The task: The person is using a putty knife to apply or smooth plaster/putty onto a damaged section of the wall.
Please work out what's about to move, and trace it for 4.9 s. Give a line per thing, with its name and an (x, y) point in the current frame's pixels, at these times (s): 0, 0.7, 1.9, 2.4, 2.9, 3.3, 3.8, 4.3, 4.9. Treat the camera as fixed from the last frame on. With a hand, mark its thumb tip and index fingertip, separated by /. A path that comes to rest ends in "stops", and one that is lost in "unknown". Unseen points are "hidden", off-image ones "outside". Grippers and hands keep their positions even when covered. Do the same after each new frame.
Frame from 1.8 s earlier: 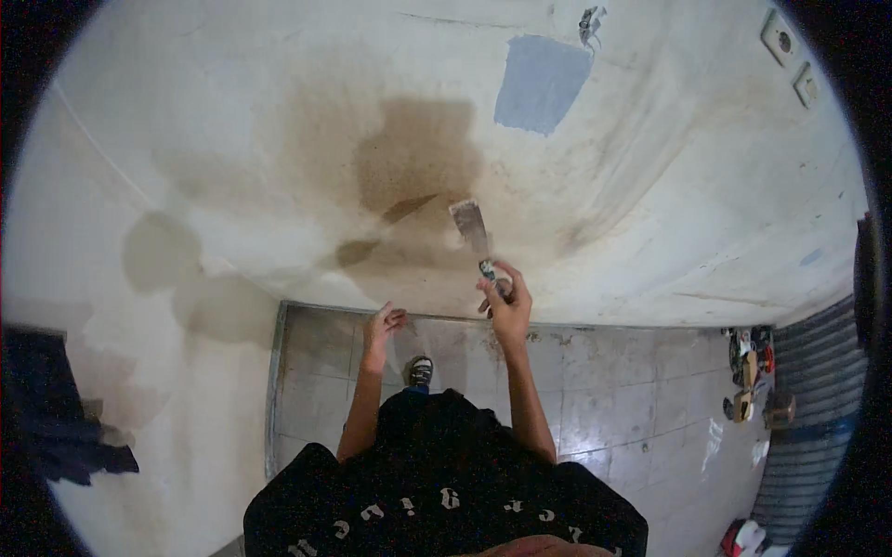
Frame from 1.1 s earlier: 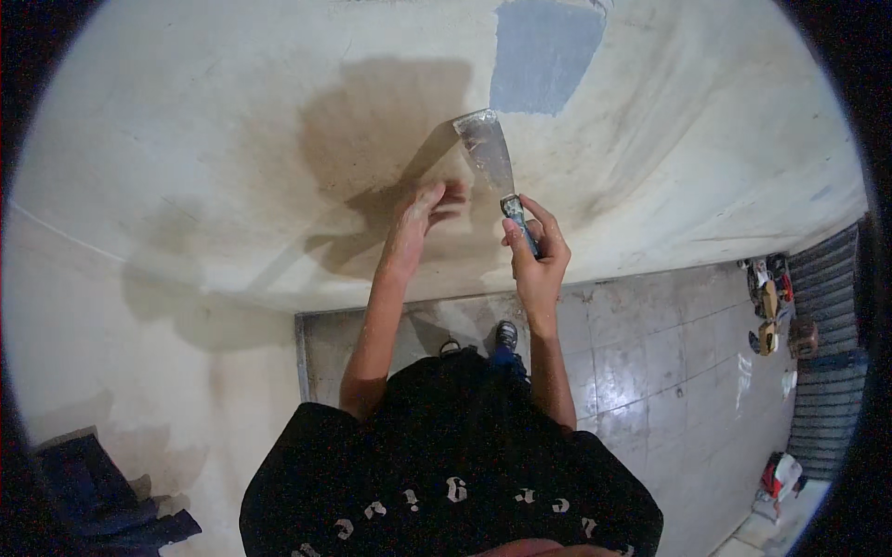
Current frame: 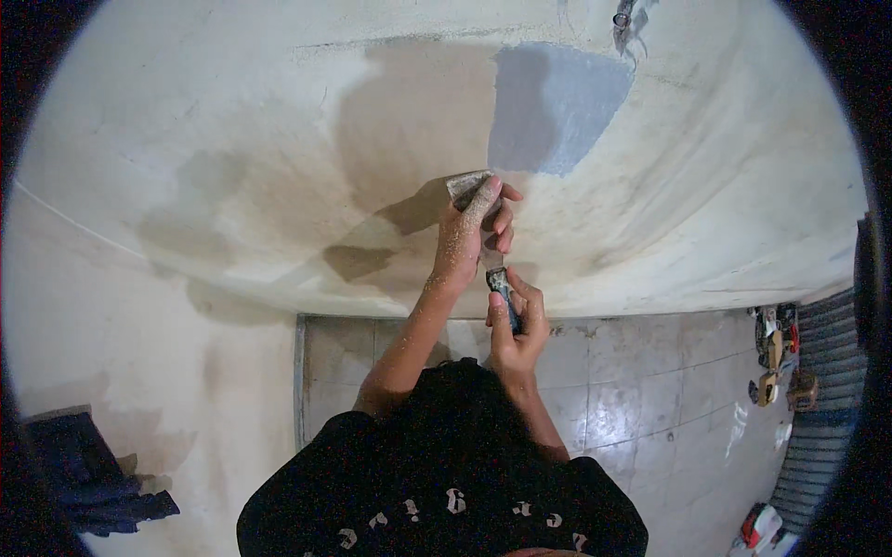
metal putty knife with dark handle: (492, 255) (495, 249) (491, 241) (484, 252) (485, 250) (484, 248) (485, 238) (486, 235) (492, 220)
left hand: (496, 174)/(514, 197) (494, 168)/(510, 194) (500, 155)/(510, 188) (498, 167)/(506, 197) unknown
right hand: (493, 294)/(504, 272) (499, 288)/(510, 267) (489, 280)/(503, 261) (486, 286)/(500, 266) (483, 285)/(499, 264) (482, 284)/(498, 265) (484, 277)/(501, 258) (486, 273)/(504, 255) (489, 264)/(506, 244)

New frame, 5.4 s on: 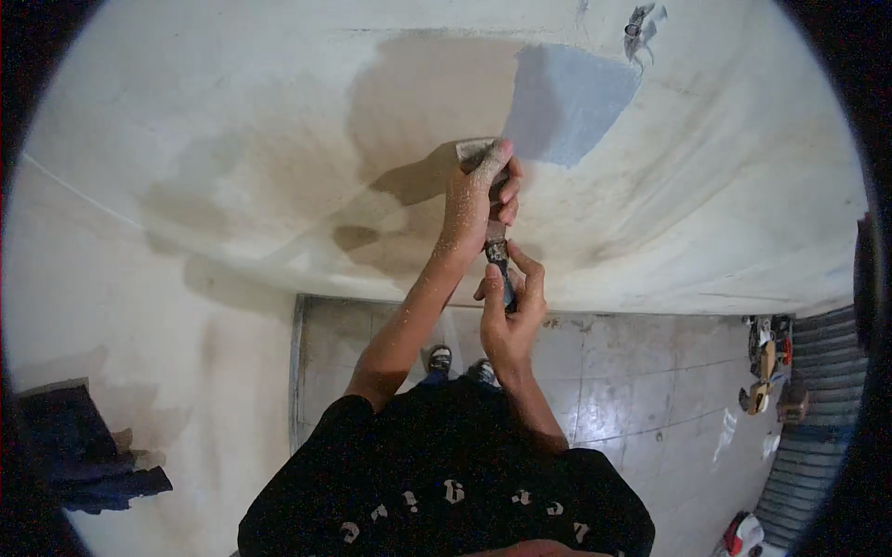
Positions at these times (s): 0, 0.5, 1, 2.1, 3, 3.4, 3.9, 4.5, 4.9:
metal putty knife with dark handle: (493, 227) (494, 228) (509, 193) (502, 204) (512, 200) (505, 222) (507, 217) (498, 220) (503, 190)
left hand: (509, 133)/(513, 170) (516, 133)/(516, 167) (526, 108)/(528, 145) (519, 119)/(522, 152) (526, 101)/(529, 137) (515, 130)/(520, 162) (501, 128)/(528, 141) (511, 119)/(524, 144) (512, 100)/(525, 125)
right hand: (494, 261)/(509, 239) (494, 259)/(509, 237) (504, 242)/(518, 224) (502, 240)/(516, 223) (516, 237)/(528, 218) (503, 254)/(521, 236) (515, 245)/(497, 239) (513, 240)/(493, 234) (512, 224)/(495, 214)

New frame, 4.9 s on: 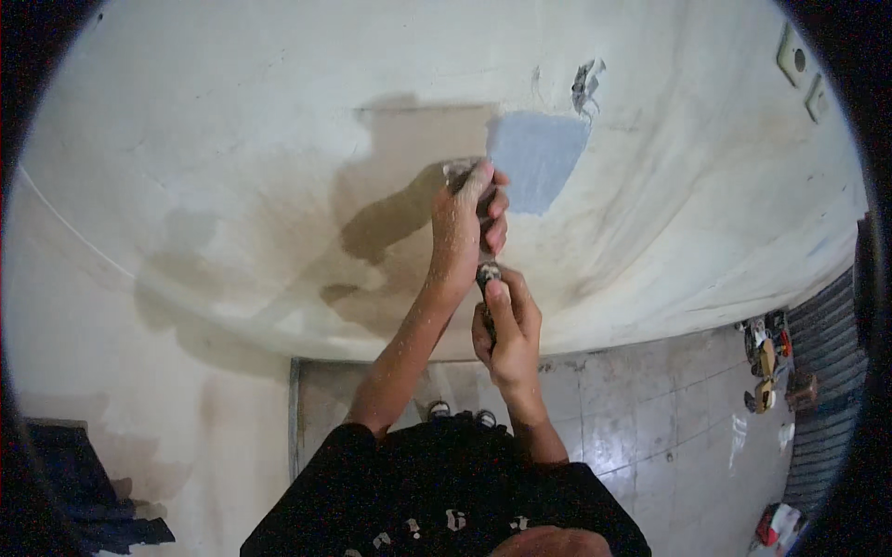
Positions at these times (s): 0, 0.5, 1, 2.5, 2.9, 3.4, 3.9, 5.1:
metal putty knife with dark handle: (484, 252) (487, 296) (508, 356) (502, 291) (502, 292) (500, 271) (492, 292) (499, 278)
left hand: (486, 170)/(498, 190) (484, 252)/(494, 252) (437, 367)/(452, 365) (501, 218)/(516, 235) (501, 221)/(514, 242) (510, 196)/(520, 221) (501, 215)/(511, 239) (508, 201)/(516, 224)
right hand: (495, 281)/(479, 274) (506, 315)/(487, 324) (527, 369)/(514, 379) (508, 319)/(516, 297) (505, 320)/(513, 300) (500, 308)/(510, 289) (494, 319)/(505, 300) (497, 309)/(509, 289)

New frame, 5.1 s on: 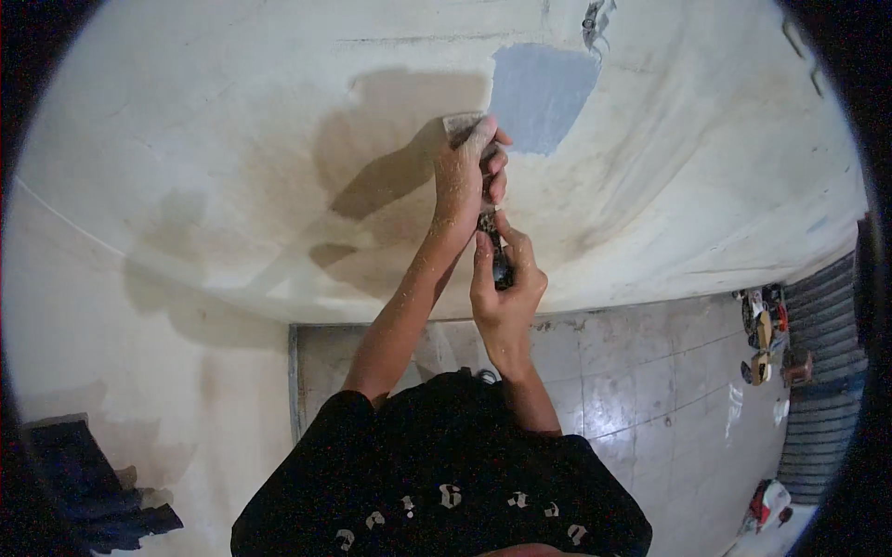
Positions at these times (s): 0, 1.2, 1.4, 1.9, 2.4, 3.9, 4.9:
metal putty knife with dark handle: (484, 203) (481, 214) (481, 201) (483, 181) (486, 170) (518, 318) (462, 326)
left hand: (490, 123)/(500, 148) (490, 122)/(499, 149) (488, 108)/(500, 135) (490, 90)/(501, 119) (493, 80)/(505, 110) (394, 342)/(390, 337) (399, 399)/(393, 401)
right hand: (482, 236)/(496, 215) (483, 237)/(496, 216) (484, 231)/(496, 209) (483, 219)/(495, 198) (484, 210)/(501, 187) (515, 342)/(522, 337) (463, 335)/(472, 340)

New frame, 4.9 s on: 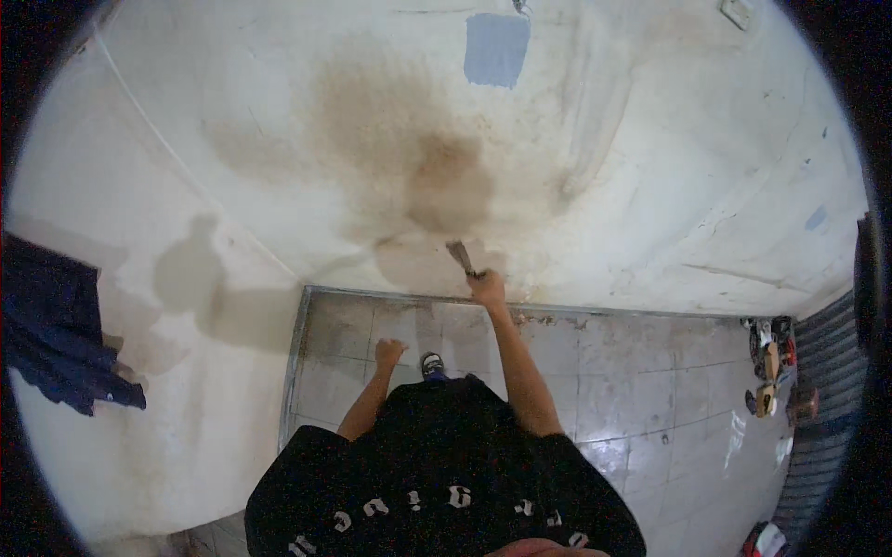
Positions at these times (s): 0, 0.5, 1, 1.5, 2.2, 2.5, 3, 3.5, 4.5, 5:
metal putty knife with dark handle: (470, 270) (505, 346) (531, 403) (476, 266) (484, 142) (477, 143) (477, 136) (477, 137) (477, 122) (480, 111)
left hand: (400, 345)/(395, 347) (397, 440)/(391, 445) (408, 427)/(404, 431) (404, 321)/(415, 330) (456, 100)/(487, 103) (474, 94)/(491, 105) (481, 84)/(493, 101) (484, 85)/(493, 101) (486, 71)/(493, 87) (490, 62)/(497, 77)
right hand: (469, 277)/(477, 287) (535, 530)/(550, 515) (526, 402)/(529, 405) (480, 277)/(484, 269) (485, 165)/(495, 147) (477, 166)/(489, 145) (476, 161)/(486, 146) (476, 154)/(488, 140) (476, 142)/(488, 129) (478, 133)/(490, 119)

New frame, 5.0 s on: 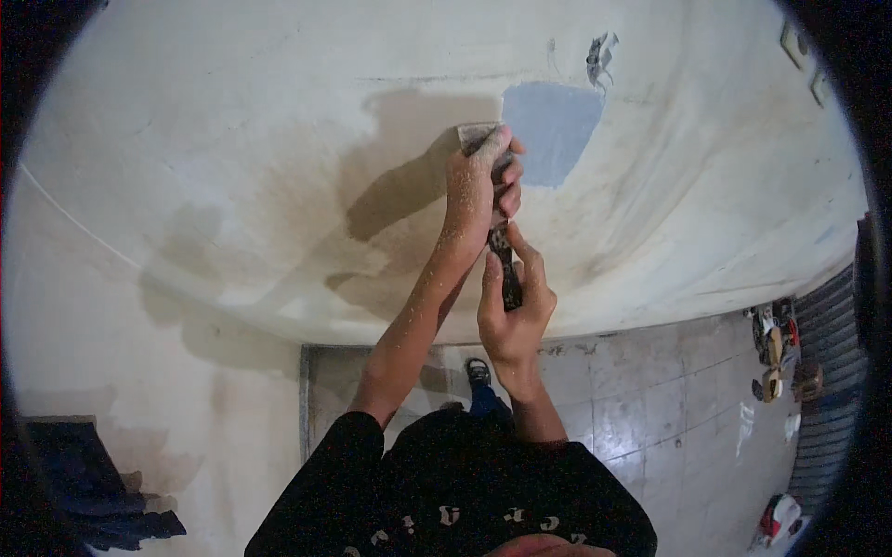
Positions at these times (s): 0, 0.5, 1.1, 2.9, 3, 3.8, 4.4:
metal putty knife with dark handle: (496, 217) (502, 223) (499, 216) (500, 213) (502, 209) (507, 191) (503, 203)
left hand: (505, 130)/(515, 153) (509, 126)/(518, 146) (506, 125)/(516, 149) (504, 124)/(513, 149) (505, 121)/(514, 147) (514, 99)/(525, 125) (515, 97)/(525, 122)
right hand: (497, 256)/(511, 227) (502, 256)/(519, 223) (499, 258)/(515, 225) (498, 245)/(514, 213) (499, 247)/(514, 216) (501, 238)/(520, 207) (502, 239)/(520, 207)

